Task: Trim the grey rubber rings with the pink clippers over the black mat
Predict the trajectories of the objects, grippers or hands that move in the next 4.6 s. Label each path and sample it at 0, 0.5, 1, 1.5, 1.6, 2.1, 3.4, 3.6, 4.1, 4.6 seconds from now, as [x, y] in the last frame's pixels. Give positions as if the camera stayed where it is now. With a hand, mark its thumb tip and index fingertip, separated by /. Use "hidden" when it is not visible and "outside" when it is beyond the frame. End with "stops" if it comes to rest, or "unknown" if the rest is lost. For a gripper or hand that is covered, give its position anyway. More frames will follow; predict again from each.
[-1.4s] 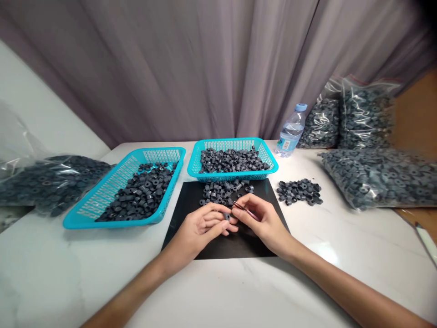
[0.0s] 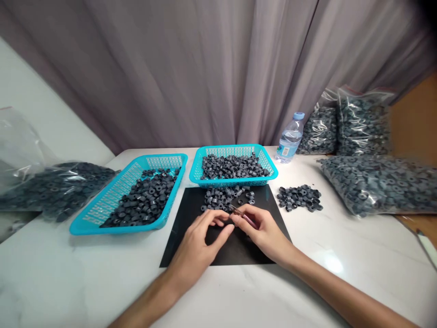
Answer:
pink clippers: [242, 215] [240, 224] [241, 222] [257, 200] [257, 201] [247, 209] [245, 216] stops
left hand: [227, 223]/[227, 218] [226, 220]/[227, 223] [214, 209]/[215, 215] [210, 208]/[211, 214] [210, 209]/[212, 214] [220, 219]/[216, 235] [228, 233]/[230, 227] [227, 231]/[229, 227] [226, 228]/[228, 222] [226, 225]/[229, 222]
right hand: [233, 218]/[234, 224] [230, 225]/[229, 230] [231, 223]/[231, 230] [250, 200]/[251, 205] [249, 202]/[249, 201] [247, 209]/[242, 212] [231, 228]/[234, 222] [231, 228]/[232, 221] stops

